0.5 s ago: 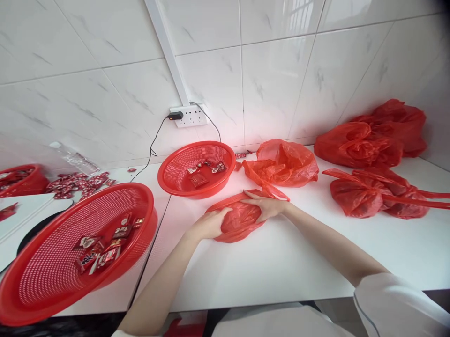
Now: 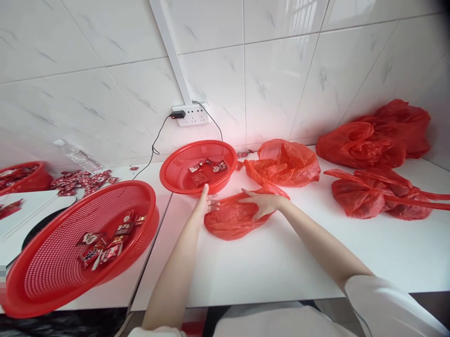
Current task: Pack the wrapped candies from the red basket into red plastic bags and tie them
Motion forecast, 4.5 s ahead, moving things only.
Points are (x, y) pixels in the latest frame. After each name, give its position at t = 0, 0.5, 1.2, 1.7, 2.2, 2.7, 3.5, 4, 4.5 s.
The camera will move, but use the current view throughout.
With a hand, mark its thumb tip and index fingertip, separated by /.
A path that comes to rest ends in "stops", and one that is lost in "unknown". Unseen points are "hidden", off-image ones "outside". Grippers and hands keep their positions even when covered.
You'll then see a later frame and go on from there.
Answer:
round red plastic basket: (198, 168) (201, 165) (211, 141) (207, 149) (221, 147) (218, 146) (223, 145) (233, 146) (228, 145)
dark red and white wrapped candy: hidden hidden (234, 195) (241, 194) (240, 213) stops
dark red and white wrapped candy: hidden hidden (225, 188) (223, 188) (229, 190) (227, 190) (242, 201) (255, 230) (255, 230)
dark wrapped candy: hidden hidden (237, 173) (234, 176) (239, 177) (237, 176) (239, 179) (241, 189) (243, 194)
left hand: (209, 187)/(218, 197) (209, 196)/(211, 191) (223, 202)/(227, 192) (223, 200)/(226, 192) (227, 202)/(230, 196) (226, 201)/(229, 194) (225, 202)/(230, 198) stops
right hand: (258, 220)/(239, 201) (247, 205)/(234, 196) (239, 204)/(232, 192) (244, 195)/(243, 201) (245, 199)/(238, 190) (239, 189)/(243, 199) (240, 194)/(234, 187) (241, 193)/(236, 188) (243, 190)/(242, 195)

